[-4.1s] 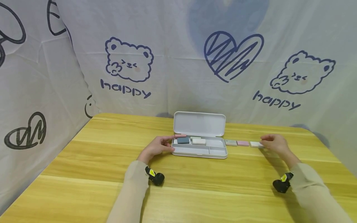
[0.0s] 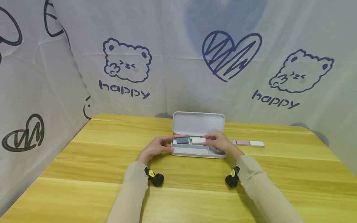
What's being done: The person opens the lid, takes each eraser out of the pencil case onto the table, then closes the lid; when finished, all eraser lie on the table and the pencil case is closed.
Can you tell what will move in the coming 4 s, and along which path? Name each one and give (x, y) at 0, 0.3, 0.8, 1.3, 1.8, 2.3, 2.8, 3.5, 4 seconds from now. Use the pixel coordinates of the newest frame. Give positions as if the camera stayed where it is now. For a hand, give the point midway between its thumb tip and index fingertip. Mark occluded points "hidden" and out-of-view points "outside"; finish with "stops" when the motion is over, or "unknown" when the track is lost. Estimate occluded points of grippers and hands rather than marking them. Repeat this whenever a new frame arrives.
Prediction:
white eraser: (199, 141) (199, 140) (206, 136) (217, 134) (230, 137) (233, 143) (232, 147) stops
right hand: (201, 139) (202, 138) (207, 136) (219, 135) (231, 137) (234, 142) (233, 144) (233, 145) (231, 141)

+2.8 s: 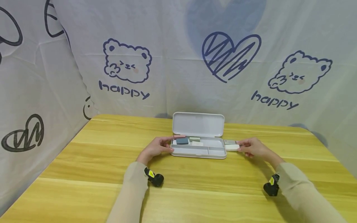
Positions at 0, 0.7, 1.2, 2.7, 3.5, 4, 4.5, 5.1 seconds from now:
white eraser: (196, 144) (196, 144) (196, 144) (196, 144) (196, 144) (197, 143) (198, 142) (207, 139)
right hand: (232, 144) (233, 146) (231, 141) (203, 140) (199, 141) (199, 141) (201, 139) (209, 136)

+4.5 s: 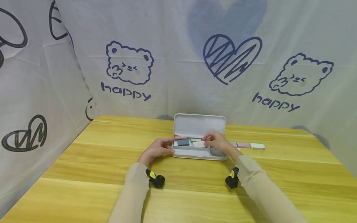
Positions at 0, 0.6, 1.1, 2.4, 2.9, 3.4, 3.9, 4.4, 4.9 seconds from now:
white eraser: (199, 144) (208, 140) (220, 140) (248, 148) (248, 151) stops
right hand: (201, 141) (210, 137) (222, 138) (249, 146) (247, 148) (246, 150) (248, 149) (243, 145) (231, 142)

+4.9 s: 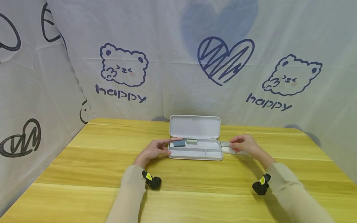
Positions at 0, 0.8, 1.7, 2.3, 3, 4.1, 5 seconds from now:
pale green eraser: (192, 141) (192, 141) (192, 141) (190, 141) (190, 142) (195, 141) (209, 143)
right hand: (226, 142) (209, 141) (195, 141) (193, 141) (192, 141) (198, 138) (211, 140)

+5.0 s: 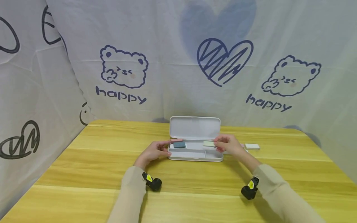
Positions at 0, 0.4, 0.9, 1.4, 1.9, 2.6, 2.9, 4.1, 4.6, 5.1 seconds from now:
pale green eraser: (209, 144) (219, 146) (234, 148) (247, 146) (252, 147) (254, 151) (254, 152) hidden (255, 152) (255, 152)
right hand: (211, 141) (221, 144) (235, 145) (247, 144) (253, 145) (252, 148) (253, 149) (229, 140) (214, 141) (199, 140)

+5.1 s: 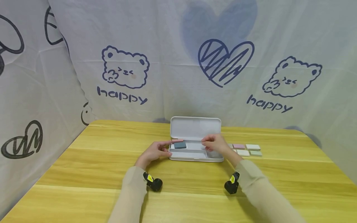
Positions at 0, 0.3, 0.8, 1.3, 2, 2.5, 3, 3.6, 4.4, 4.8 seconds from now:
blue eraser: (180, 145) (180, 145) (180, 145) (180, 145) (180, 145) (182, 145) (185, 142) (199, 141) (221, 146) (231, 151)
right hand: (200, 141) (193, 141) (187, 141) (186, 142) (183, 143) (185, 142) (189, 140) (202, 139) (224, 144) (232, 148)

